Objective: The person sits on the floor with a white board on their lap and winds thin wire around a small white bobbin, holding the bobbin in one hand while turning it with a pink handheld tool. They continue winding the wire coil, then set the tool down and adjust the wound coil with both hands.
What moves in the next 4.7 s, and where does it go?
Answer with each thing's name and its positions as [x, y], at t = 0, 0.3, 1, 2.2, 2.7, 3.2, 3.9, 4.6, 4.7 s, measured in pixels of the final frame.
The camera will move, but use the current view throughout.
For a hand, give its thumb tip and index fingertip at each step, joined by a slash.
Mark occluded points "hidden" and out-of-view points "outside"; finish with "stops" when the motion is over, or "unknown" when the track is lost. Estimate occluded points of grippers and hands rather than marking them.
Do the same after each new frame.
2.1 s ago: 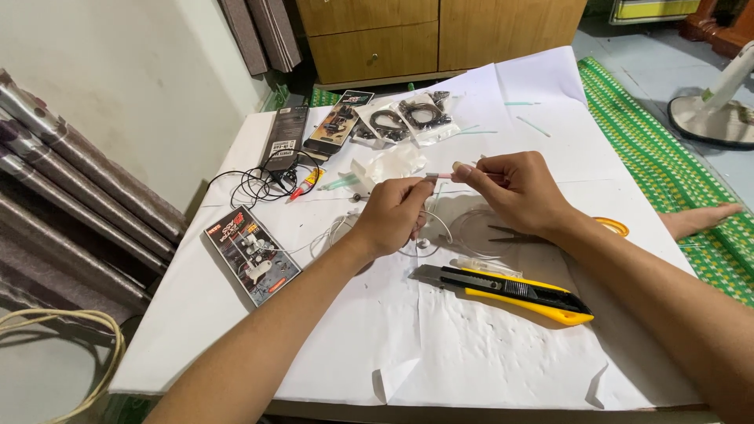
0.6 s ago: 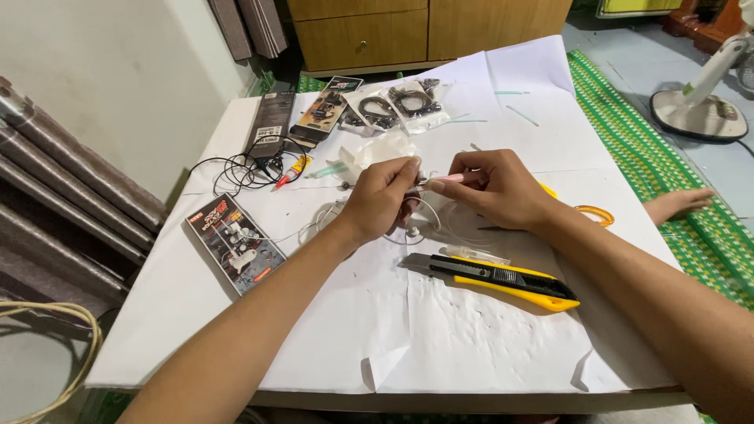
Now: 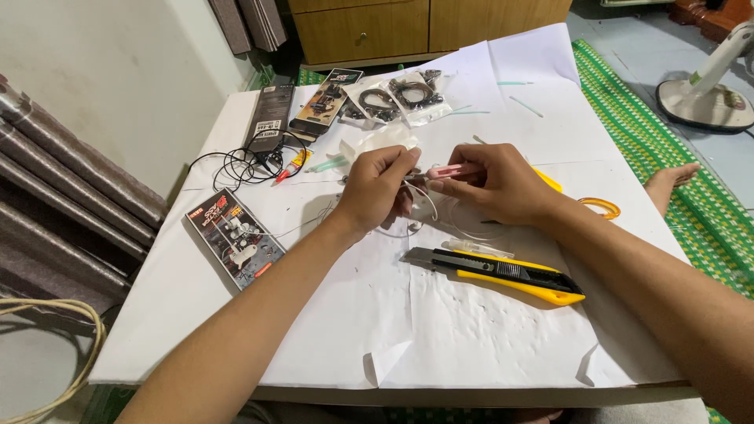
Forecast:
left hand: [413, 152]/[414, 181] [421, 153]/[413, 183] [420, 165]/[416, 165] [417, 156]/[416, 163] [412, 151]/[412, 164] [419, 164]/[414, 169] stops

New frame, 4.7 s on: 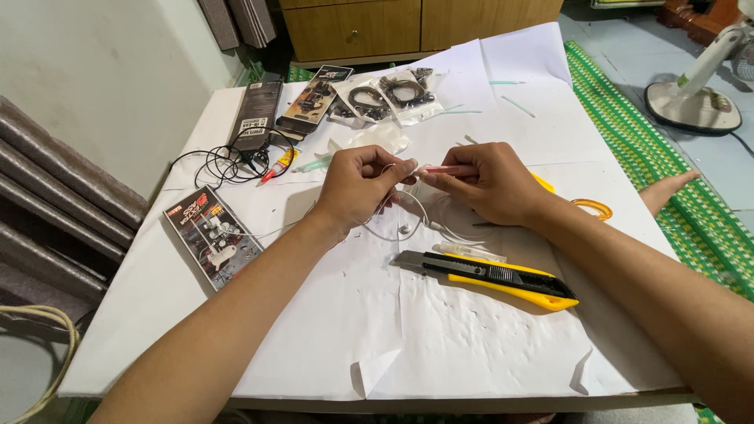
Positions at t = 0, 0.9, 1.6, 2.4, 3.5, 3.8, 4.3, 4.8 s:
left hand: [412, 165]/[404, 172] [407, 162]/[401, 170] [412, 162]/[412, 165] [412, 161]/[408, 165] [403, 148]/[404, 158] [415, 160]/[410, 156] [422, 169]/[420, 168] [410, 162]/[411, 165]

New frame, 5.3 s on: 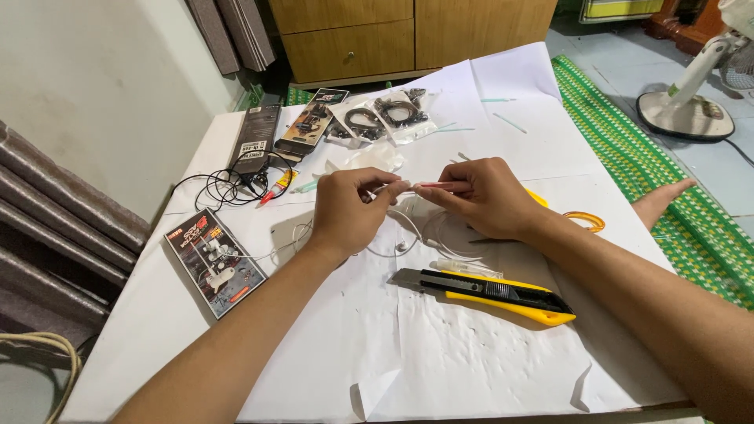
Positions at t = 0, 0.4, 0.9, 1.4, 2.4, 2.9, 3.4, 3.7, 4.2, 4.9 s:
pink pen-shaped craft knife: [438, 185] [438, 187] [451, 147] [403, 277] [417, 187] [423, 191] [422, 192] [422, 191] [426, 197] [424, 188]
white wired earphones: [395, 212] [394, 216] [389, 218] [384, 209] [377, 221] [377, 224] [378, 225] [381, 233] [382, 233] [377, 228]
left hand: [401, 187]/[401, 183] [404, 187]/[405, 187] [400, 183]/[399, 186] [378, 157]/[387, 196] [364, 180]/[374, 192] [361, 176]/[373, 193] [362, 174]/[374, 194] [373, 181]/[379, 199] [391, 181]/[385, 201] [382, 181]/[383, 192]
right hand: [426, 195]/[437, 207] [425, 195]/[437, 206] [458, 143]/[452, 171] [403, 269]/[437, 274] [427, 188]/[431, 179] [431, 194]/[432, 188] [429, 195]/[431, 193] [429, 194]/[430, 194] [421, 202]/[425, 209] [430, 194]/[439, 219]

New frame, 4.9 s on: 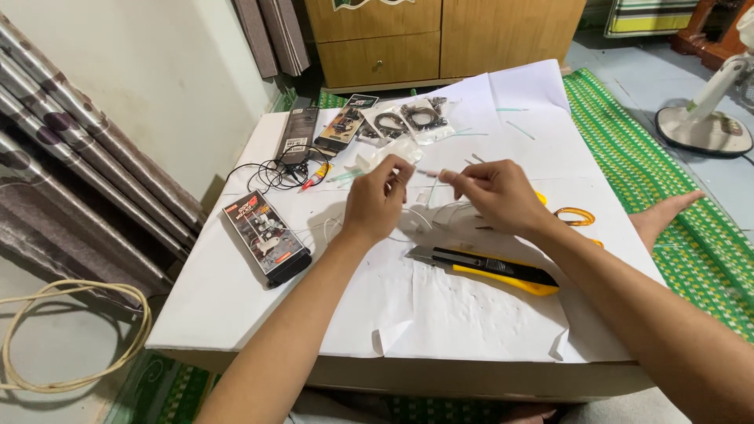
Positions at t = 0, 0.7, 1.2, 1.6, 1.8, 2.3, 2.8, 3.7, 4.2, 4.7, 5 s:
pink pen-shaped craft knife: [445, 177] [465, 179] [478, 158] [469, 163] [465, 163] [444, 167] [442, 166] [435, 170] [426, 181] [435, 179] [435, 177]
white wired earphones: [405, 207] [396, 216] [421, 224] [412, 195] [408, 200] [412, 198] [413, 196] [411, 193] [420, 201] stops
left hand: [412, 169]/[411, 178] [382, 173]/[384, 159] [420, 235]/[418, 229] [412, 174]/[412, 166] [407, 159]/[413, 157] [408, 162]/[414, 158] [420, 165]/[419, 157] [417, 150]/[415, 152] [412, 156]/[420, 173] stops
right hand: [449, 181]/[455, 202] [470, 180]/[477, 195] [474, 159]/[481, 174] [472, 163]/[470, 183] [465, 164]/[465, 182] [461, 167]/[446, 176] [459, 168]/[440, 194] [453, 167]/[437, 197] [437, 191]/[430, 183] [451, 185]/[443, 182] [449, 186]/[440, 187]

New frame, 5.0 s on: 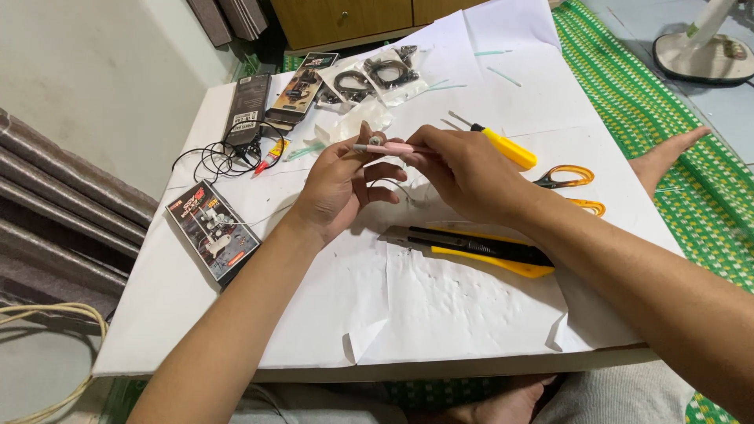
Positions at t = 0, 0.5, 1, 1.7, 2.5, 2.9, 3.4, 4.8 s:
white wired earphones: [389, 180] [393, 182] [390, 184] [380, 177] [374, 174] [371, 174] [371, 176] [380, 187]
left hand: [364, 124]/[377, 150] [368, 129]/[384, 150] [373, 131]/[386, 150] [353, 118]/[366, 139] [354, 121]/[375, 135] [358, 122]/[377, 141] [360, 124]/[377, 142] [374, 131]/[386, 153]
right hand: [415, 158]/[406, 160] [410, 153]/[409, 170] [410, 153]/[408, 164] [411, 146]/[418, 165] [407, 145]/[416, 165] [407, 147]/[417, 167] [404, 153]/[411, 164] [413, 162]/[408, 151]

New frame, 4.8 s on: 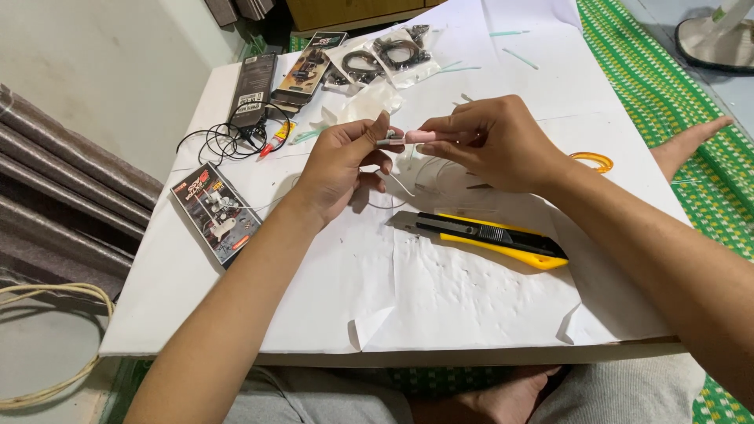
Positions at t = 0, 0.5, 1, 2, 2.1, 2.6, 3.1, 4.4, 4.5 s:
pink pen-shaped craft knife: [421, 137] [421, 151] [423, 147] [425, 148] [424, 149] [423, 148] [420, 148] [418, 149] [413, 150]
white wired earphones: [391, 172] [387, 189] [389, 175] [390, 171] [389, 170] [390, 174] [387, 171] stops
left hand: [386, 112]/[398, 135] [399, 136]/[393, 157] [403, 144]/[396, 152] [403, 140]/[400, 153] [404, 140]/[399, 154] [404, 145]/[396, 159] [400, 138]/[394, 154] stops
right hand: [427, 146]/[421, 134] [431, 162]/[418, 140] [426, 156]/[415, 138] [421, 157]/[412, 142] [422, 159]/[412, 142] [423, 160]/[416, 142] [422, 154]/[414, 140] [416, 160]/[410, 144] [416, 160]/[408, 142]

